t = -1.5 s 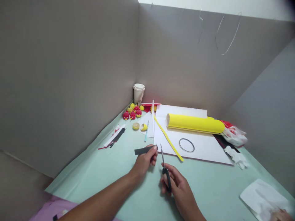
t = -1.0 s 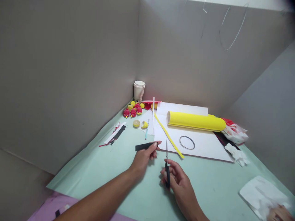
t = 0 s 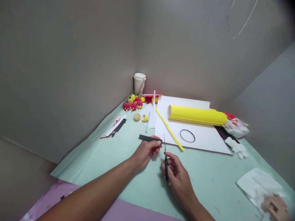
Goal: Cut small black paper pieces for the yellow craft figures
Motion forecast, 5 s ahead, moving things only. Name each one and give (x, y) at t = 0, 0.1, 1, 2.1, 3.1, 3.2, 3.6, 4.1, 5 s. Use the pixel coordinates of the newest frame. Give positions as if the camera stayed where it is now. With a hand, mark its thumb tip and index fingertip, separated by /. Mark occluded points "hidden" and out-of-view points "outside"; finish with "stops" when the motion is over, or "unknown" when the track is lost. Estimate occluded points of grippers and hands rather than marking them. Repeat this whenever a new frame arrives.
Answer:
black paper strip: (150, 139) (151, 140) (161, 148) (165, 150) (153, 154) (154, 154) (161, 144) stops
black-handled scissors: (166, 158) (166, 158) (177, 152) (178, 153) (171, 157) (173, 158) stops
left hand: (161, 143)/(160, 143) (162, 146)/(162, 145) (171, 157)/(172, 156) (169, 157)/(170, 152) (164, 144)/(163, 146) (165, 145)/(164, 148) (164, 146)/(165, 149) (164, 148)/(165, 150) (164, 149)/(165, 151)
right hand: (164, 164)/(164, 155) (165, 163)/(165, 155) (171, 158)/(177, 149) (172, 158)/(179, 149) (171, 163)/(169, 153) (173, 166)/(170, 155) (174, 172)/(171, 157) (172, 170)/(170, 156) (172, 170)/(170, 156)

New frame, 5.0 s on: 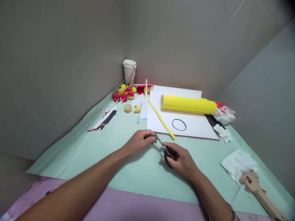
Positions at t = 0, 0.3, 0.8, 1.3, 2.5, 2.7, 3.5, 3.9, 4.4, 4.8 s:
black paper strip: (153, 136) (153, 136) (154, 136) (154, 136) (156, 134) (157, 136) (158, 147) (159, 141) (155, 138) (148, 128)
black-handled scissors: (164, 149) (164, 148) (165, 148) (165, 148) (166, 145) (172, 143) (170, 143) (173, 142) (167, 144) (165, 145)
left hand: (155, 139)/(156, 141) (155, 139)/(156, 141) (156, 139)/(156, 142) (155, 138)/(156, 142) (156, 138)/(156, 138) (156, 139)/(157, 139) (160, 151)/(163, 148) (160, 146)/(160, 138) (159, 138)/(158, 136) (152, 126)/(152, 127)
right hand: (163, 157)/(161, 145) (163, 157)/(161, 145) (163, 157)/(161, 145) (164, 156)/(162, 145) (167, 153)/(165, 143) (168, 149)/(168, 139) (166, 151)/(168, 140) (167, 149)/(171, 138) (164, 153)/(164, 141) (163, 154)/(163, 143)

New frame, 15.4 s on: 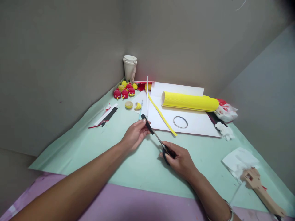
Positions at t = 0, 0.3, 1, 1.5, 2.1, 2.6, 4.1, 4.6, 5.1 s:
black paper strip: (147, 124) (148, 124) (148, 124) (148, 125) (149, 125) (150, 126) (151, 128) (154, 131) (160, 136)
black-handled scissors: (163, 145) (163, 146) (163, 146) (163, 145) (163, 145) (165, 143) (170, 139) (173, 137) (170, 135)
left hand: (147, 121)/(150, 123) (147, 121)/(150, 123) (148, 120)/(149, 122) (147, 121)/(149, 123) (149, 122)/(151, 124) (150, 124)/(152, 124) (152, 126)/(153, 126) (155, 131)/(151, 125) (160, 137)/(157, 134)
right hand: (166, 154)/(160, 144) (165, 154)/(160, 144) (166, 154)/(160, 144) (164, 154)/(161, 144) (164, 154)/(161, 143) (165, 152)/(164, 142) (166, 145)/(167, 136) (170, 143)/(170, 134) (169, 144)/(170, 129)

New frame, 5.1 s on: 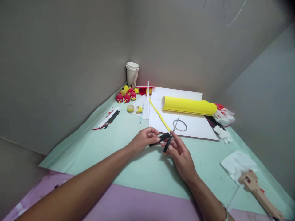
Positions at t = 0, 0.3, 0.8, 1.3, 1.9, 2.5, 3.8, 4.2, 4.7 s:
black paper strip: (161, 138) (161, 144) (154, 131) (155, 132) (151, 133) (155, 128) (156, 129) stops
black-handled scissors: (171, 137) (168, 139) (163, 144) (160, 146) (165, 146) stops
left hand: (161, 139)/(158, 136) (163, 143)/(161, 141) (155, 131)/(155, 131) (156, 130)/(155, 131) (154, 131)/(153, 131) (154, 131)/(152, 130) (155, 133)/(154, 133) stops
right hand: (169, 146)/(170, 132) (167, 146)/(168, 134) (162, 152)/(160, 141) (161, 154)/(159, 142) (163, 149)/(162, 141) (165, 153)/(161, 144) stops

